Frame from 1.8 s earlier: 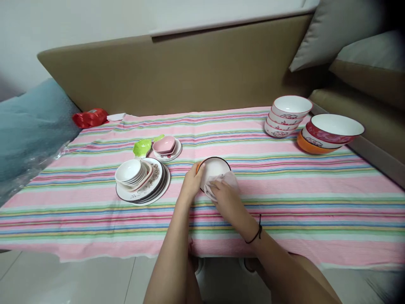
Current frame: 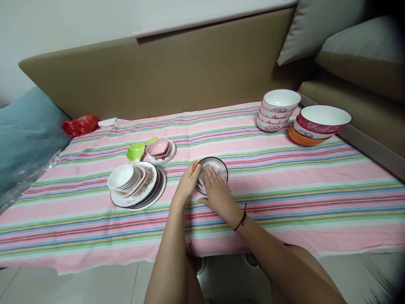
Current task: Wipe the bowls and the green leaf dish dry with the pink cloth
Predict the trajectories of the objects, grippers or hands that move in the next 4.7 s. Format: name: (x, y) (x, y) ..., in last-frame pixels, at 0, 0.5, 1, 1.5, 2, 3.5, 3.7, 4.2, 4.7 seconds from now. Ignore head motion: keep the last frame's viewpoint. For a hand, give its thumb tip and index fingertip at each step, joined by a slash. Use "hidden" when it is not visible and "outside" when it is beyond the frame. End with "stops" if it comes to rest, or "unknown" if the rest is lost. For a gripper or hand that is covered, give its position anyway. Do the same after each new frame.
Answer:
left hand: (200, 164)/(203, 161) (202, 166)/(203, 162) (204, 189)/(203, 167) (200, 189)/(197, 170) (198, 179)/(196, 174) (198, 185)/(199, 185) (199, 183)/(199, 185) (194, 186)/(197, 183) (199, 183)/(197, 179)
right hand: (200, 200)/(202, 172) (205, 198)/(198, 178) (204, 197)/(197, 181) (203, 196)/(197, 180) (203, 195)/(198, 177) stops

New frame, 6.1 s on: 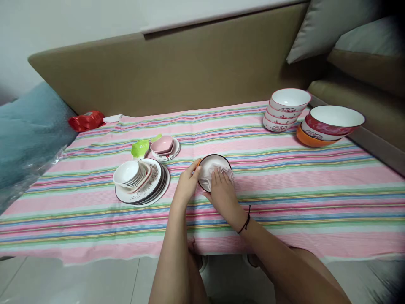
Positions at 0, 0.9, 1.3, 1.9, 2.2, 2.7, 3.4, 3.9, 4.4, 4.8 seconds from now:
right hand: (205, 193)/(212, 172) (197, 194)/(209, 174) (201, 199)/(200, 175) (198, 193)/(207, 175) (204, 193)/(206, 186) (196, 198)/(197, 174) (202, 194)/(207, 183) (198, 200)/(204, 177) (211, 193)/(201, 182) (211, 181)/(202, 168)

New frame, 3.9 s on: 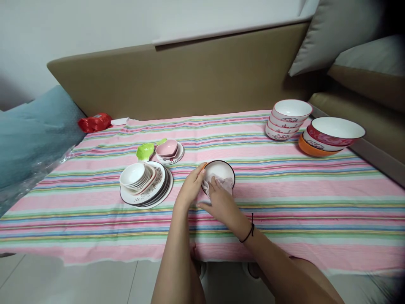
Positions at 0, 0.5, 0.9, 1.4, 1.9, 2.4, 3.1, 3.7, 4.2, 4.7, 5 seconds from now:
small orange bowl with white inside: (218, 179) (217, 180) (217, 178) (217, 179) (217, 179) (218, 178) (220, 179) (221, 178) (222, 175) (222, 172) (216, 175)
left hand: (205, 170)/(209, 162) (205, 171)/(207, 163) (204, 170)/(206, 162) (206, 170)/(208, 162) (206, 170)/(209, 162) (207, 170)/(209, 163) (207, 169)/(210, 163) (209, 178)/(208, 164) (211, 169)/(210, 164) unknown
right hand: (200, 204)/(207, 182) (213, 198)/(204, 186) (214, 186)/(205, 173) (213, 190)/(199, 181) (218, 193)/(208, 189) (220, 187)/(211, 177) (213, 202)/(210, 186) (214, 198)/(213, 183) (206, 186)/(203, 173) (214, 186)/(212, 180) (209, 192)/(205, 181)

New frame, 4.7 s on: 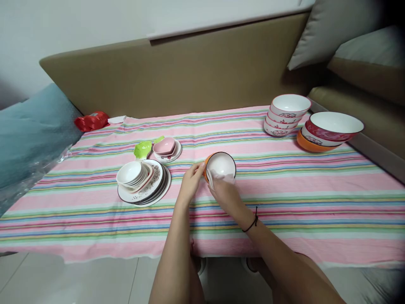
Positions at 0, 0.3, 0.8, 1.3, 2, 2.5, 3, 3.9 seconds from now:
right hand: (212, 184)/(210, 177) (207, 190)/(203, 178) (204, 183)/(203, 179) (207, 180)/(206, 177) (207, 185)/(204, 168) (217, 188)/(209, 178) (216, 185)/(210, 181) (203, 183)/(207, 180)

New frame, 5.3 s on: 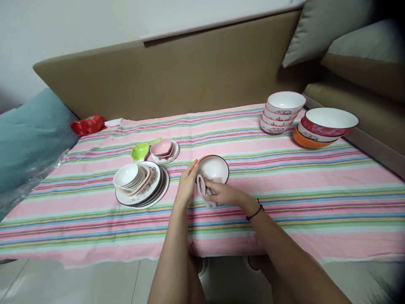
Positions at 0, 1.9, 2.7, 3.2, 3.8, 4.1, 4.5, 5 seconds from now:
pink cloth: (207, 189) (213, 182) (210, 183) (205, 184) (208, 183) (212, 182) (208, 184) (209, 186)
left hand: (198, 165)/(199, 159) (203, 167)/(197, 162) (203, 169)/(205, 169) (202, 167)/(203, 163) (205, 167)/(201, 158) (204, 167)/(198, 160) stops
right hand: (206, 196)/(198, 191) (213, 186)/(207, 179) (210, 188)/(204, 175) (205, 191)/(197, 187) (209, 189)/(206, 186) (211, 187)/(208, 180) (214, 189)/(205, 182) (203, 191)/(199, 181)

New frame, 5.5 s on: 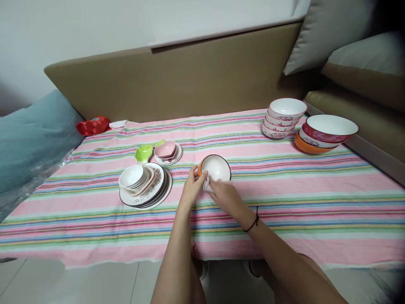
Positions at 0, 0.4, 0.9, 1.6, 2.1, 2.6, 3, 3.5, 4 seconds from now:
pink cloth: (211, 183) (212, 186) (213, 183) (209, 185) (213, 184) (213, 184) (225, 184) (223, 183) (225, 180)
left hand: (207, 171)/(202, 164) (208, 170)/(200, 163) (206, 170)/(202, 164) (207, 170)/(205, 167) (204, 168)/(203, 173) (203, 168)/(204, 172) (208, 168)/(207, 163) (204, 166)/(202, 163) unknown
right hand: (210, 190)/(208, 185) (214, 192)/(210, 185) (217, 188)/(211, 179) (210, 196)/(205, 182) (207, 188)/(204, 181) (207, 190)/(200, 175) (216, 189)/(211, 182) (216, 190)/(208, 182) (216, 190)/(210, 179)

